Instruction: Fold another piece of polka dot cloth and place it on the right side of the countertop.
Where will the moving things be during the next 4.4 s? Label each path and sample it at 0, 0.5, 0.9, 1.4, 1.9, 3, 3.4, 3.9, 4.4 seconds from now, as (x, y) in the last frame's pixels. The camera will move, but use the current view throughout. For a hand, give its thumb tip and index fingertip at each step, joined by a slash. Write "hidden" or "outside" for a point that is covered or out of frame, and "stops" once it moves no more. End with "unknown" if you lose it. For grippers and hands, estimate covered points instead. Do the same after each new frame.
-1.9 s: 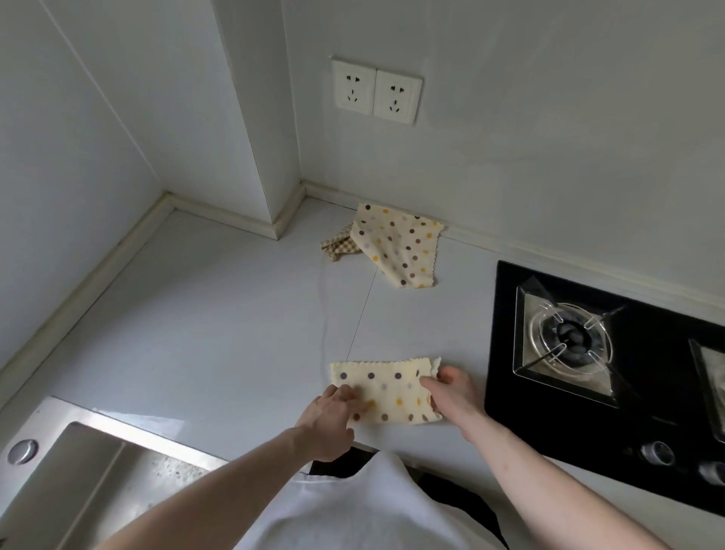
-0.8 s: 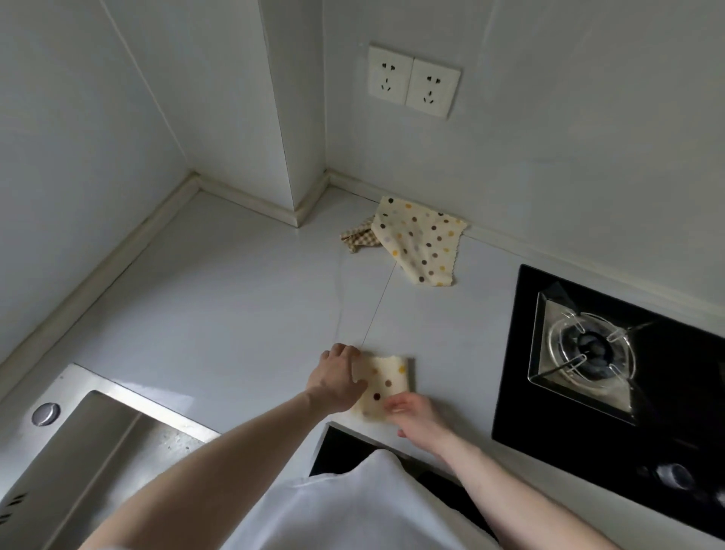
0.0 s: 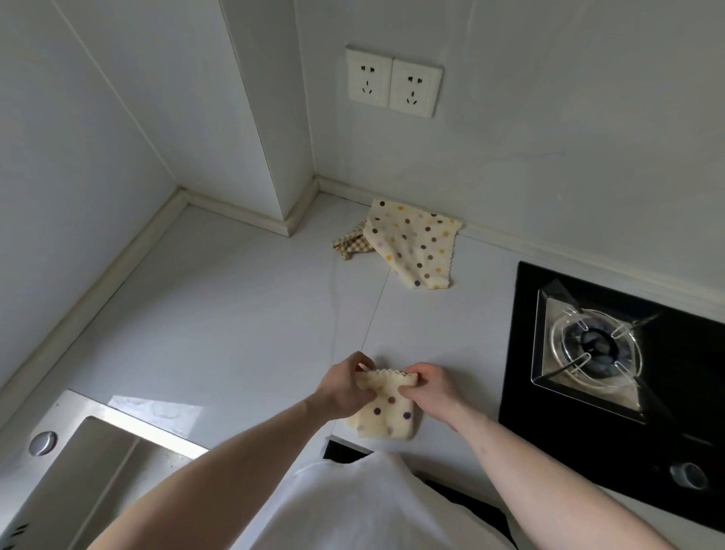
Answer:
cream polka dot cloth: (385, 403) (387, 410) (387, 419) (398, 447) (550, 476) outside outside outside outside
left hand: (370, 391)/(373, 372) (352, 413)/(368, 410) (371, 417)/(366, 415) (382, 442)/(387, 434) (539, 456)/(515, 452) outside outside outside outside
right hand: (403, 394)/(400, 381) (409, 420)/(395, 416) (410, 437)/(396, 418) (414, 449)/(414, 429) (568, 491)/(560, 483) outside outside outside outside

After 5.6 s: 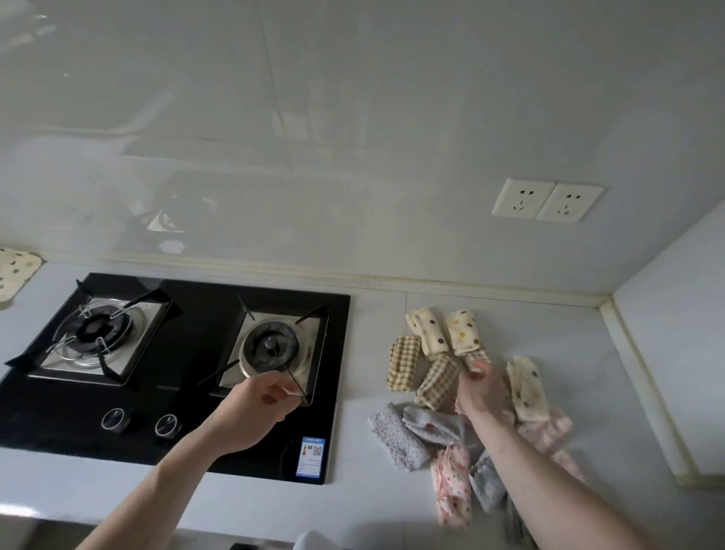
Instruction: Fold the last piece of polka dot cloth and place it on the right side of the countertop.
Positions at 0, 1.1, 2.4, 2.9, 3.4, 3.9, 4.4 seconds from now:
cream polka dot cloth: (14, 272) (14, 272) (14, 272) outside outside outside outside
left hand: (292, 402)/(295, 397) outside outside outside outside outside outside
right hand: (462, 370)/(467, 367) outside outside outside outside outside outside

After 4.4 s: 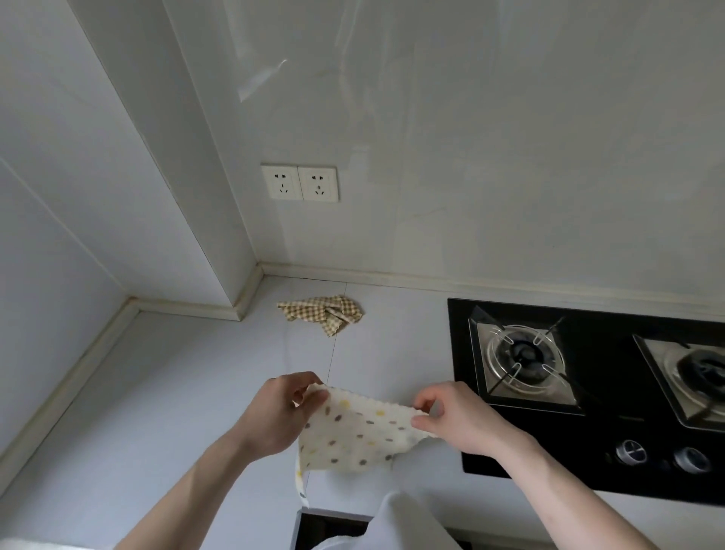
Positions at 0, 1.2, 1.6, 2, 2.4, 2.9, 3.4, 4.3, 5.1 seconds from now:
cream polka dot cloth: (357, 431) (364, 433) (362, 433) (365, 435) (365, 445) (380, 451) (359, 456) (365, 458) (369, 462)
left hand: (324, 386)/(324, 402) (310, 421)/(321, 420) (306, 456)/(319, 445) (323, 472)/(337, 441) (322, 489)/(350, 447) (331, 498)/(350, 456) (334, 496)/(342, 454) (350, 449)/(341, 422) (335, 449)/(352, 437)
right hand: (411, 416)/(413, 413) (418, 424)/(414, 426) (411, 448)/(405, 448) (406, 445)/(424, 421) (395, 439)/(408, 427) (416, 435)/(419, 431) (376, 432)/(377, 433) (396, 463)/(393, 452) (380, 440)/(379, 435)

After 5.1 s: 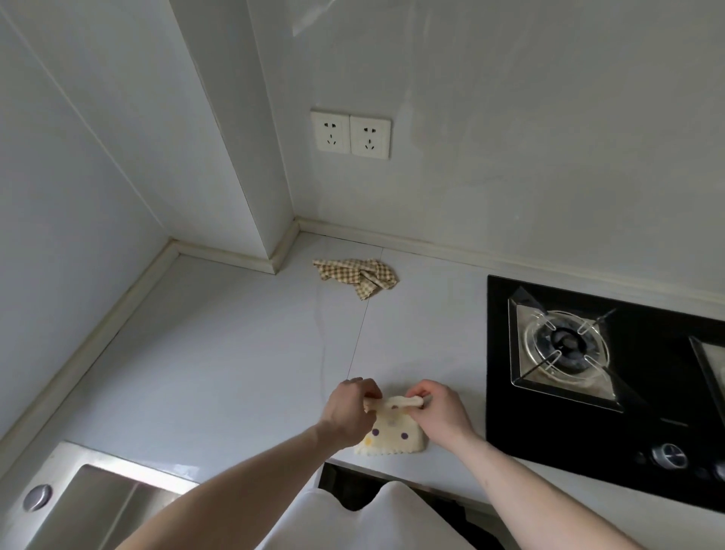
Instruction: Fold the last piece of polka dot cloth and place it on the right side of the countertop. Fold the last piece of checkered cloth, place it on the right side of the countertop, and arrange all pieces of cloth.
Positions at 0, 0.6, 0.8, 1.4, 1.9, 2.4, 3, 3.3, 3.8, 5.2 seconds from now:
cream polka dot cloth: (392, 425) (398, 434) (401, 435) (415, 452) (570, 473) outside outside outside outside outside
left hand: (363, 410)/(380, 400) (363, 450)/(375, 438) (369, 448)/(377, 424) (388, 438)/(389, 427) (482, 443)/(485, 430) outside outside outside outside outside
right hand: (408, 407)/(407, 402) (423, 445)/(411, 437) (418, 449)/(407, 435) (437, 475)/(423, 442) (522, 450)/(528, 412) outside outside outside outside outside

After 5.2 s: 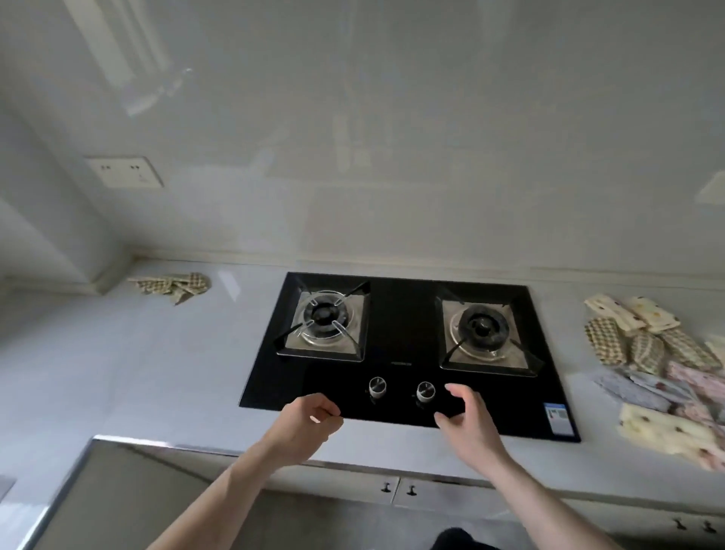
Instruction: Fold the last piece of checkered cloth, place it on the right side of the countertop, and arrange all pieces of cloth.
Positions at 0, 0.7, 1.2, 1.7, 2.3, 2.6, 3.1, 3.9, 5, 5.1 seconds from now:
brown checkered cloth: (173, 286) (173, 286) (173, 286) (173, 286) (147, 296) (71, 338) (61, 347) (121, 312) (166, 370) (169, 370)
left hand: (335, 419)/(336, 418) (168, 415)/(169, 412) (164, 353)/(162, 343) (176, 315)/(181, 301) (131, 301)/(129, 301) (50, 299)/(40, 299) (28, 294)/(31, 285) (48, 280)/(55, 271) (110, 366)/(106, 367) (116, 358)/(114, 359)
right hand: (435, 416)/(442, 388) (257, 343)/(253, 324) (221, 313)/(226, 299) (197, 315)/(209, 301) (168, 332)/(175, 317) (122, 329)/(134, 307) (77, 334)/(84, 324) (136, 300)/(137, 298) (192, 379)/(201, 363) (196, 368)/(205, 352)

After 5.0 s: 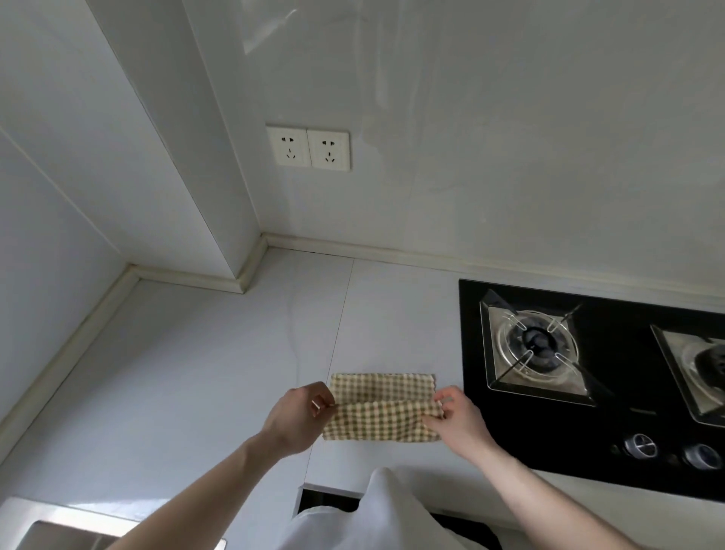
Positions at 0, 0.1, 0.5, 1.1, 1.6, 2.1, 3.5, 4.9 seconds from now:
brown checkered cloth: (382, 408) (383, 407) (382, 406) (386, 403) (390, 410) (391, 416) (376, 418) (381, 423)
left hand: (334, 407)/(332, 409) (333, 395)/(334, 397) (327, 378)/(335, 374) (350, 413)/(361, 399) (354, 435)/(365, 413) (350, 452)/(363, 423) (365, 417)/(359, 421) (362, 414)/(364, 411)
right hand: (424, 425)/(432, 405) (424, 410)/(432, 391) (427, 391)/(434, 368) (418, 392)/(430, 388) (426, 404)/(432, 402) (430, 404)/(430, 406) (403, 430)/(405, 415) (403, 416)/(394, 411)

